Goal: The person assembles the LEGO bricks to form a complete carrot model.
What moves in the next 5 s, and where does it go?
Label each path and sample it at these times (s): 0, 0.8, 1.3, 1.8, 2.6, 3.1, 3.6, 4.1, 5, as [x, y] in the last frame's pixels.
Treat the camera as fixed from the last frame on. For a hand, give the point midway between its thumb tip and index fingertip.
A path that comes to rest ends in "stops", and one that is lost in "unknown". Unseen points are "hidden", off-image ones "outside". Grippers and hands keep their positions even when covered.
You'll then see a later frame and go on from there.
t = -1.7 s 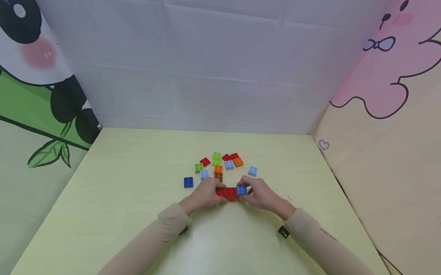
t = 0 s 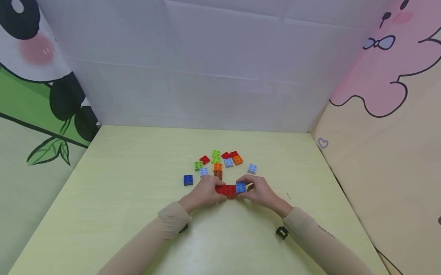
dark blue square brick: [188, 180] [188, 180] [188, 180] [188, 180] [188, 180] [188, 180] [188, 179] [190, 181] [205, 182]
left hand: [221, 191] [221, 191] [221, 192] [221, 191] [203, 178] [188, 175] [187, 178] [189, 181] [203, 182]

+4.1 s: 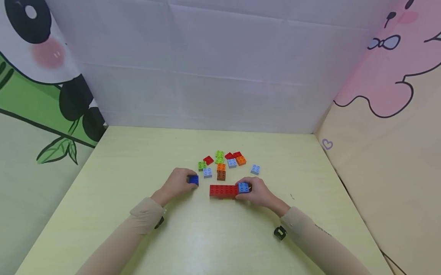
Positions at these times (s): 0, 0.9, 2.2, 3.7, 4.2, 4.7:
dark blue square brick: [194, 180] [208, 182] [214, 187] stops
left hand: [192, 181] [206, 182] [213, 187] stops

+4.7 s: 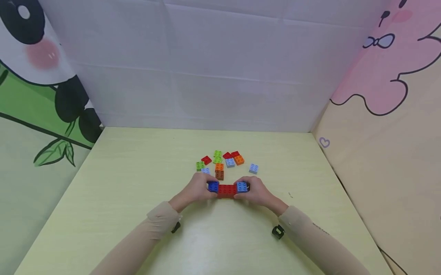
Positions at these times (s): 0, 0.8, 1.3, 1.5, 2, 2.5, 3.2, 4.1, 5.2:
pale blue square brick: [254, 168] [254, 168] [254, 168] [254, 168] [254, 168] [253, 168] [254, 168] [240, 171] [232, 185]
left hand: [213, 188] [221, 190] stops
right hand: [228, 189] [228, 190] [227, 190] [227, 190] [239, 173] [246, 167] [245, 167] [231, 171] [222, 187]

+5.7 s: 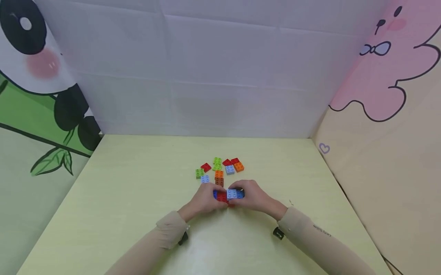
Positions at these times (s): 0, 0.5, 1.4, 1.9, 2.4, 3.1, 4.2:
left hand: [222, 198] [223, 199] [224, 199] [224, 199] [224, 199] [224, 199] [214, 189]

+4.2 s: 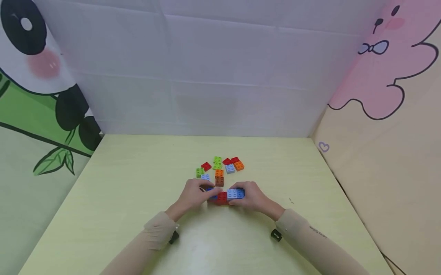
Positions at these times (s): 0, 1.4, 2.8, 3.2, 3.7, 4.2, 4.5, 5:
pale blue square brick: [205, 177] [208, 178] [213, 177] [219, 183] [223, 189] [224, 193] stops
left hand: [213, 188] [205, 179] [213, 177] [219, 184] [223, 189] [223, 192] [223, 194] [223, 196]

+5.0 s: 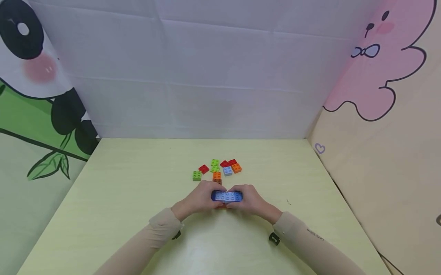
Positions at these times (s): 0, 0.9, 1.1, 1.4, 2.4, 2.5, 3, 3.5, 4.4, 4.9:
right hand: [220, 199] [220, 199] [220, 200] [220, 199] [220, 199] [220, 199] [220, 199] [220, 199] [233, 169] [231, 167]

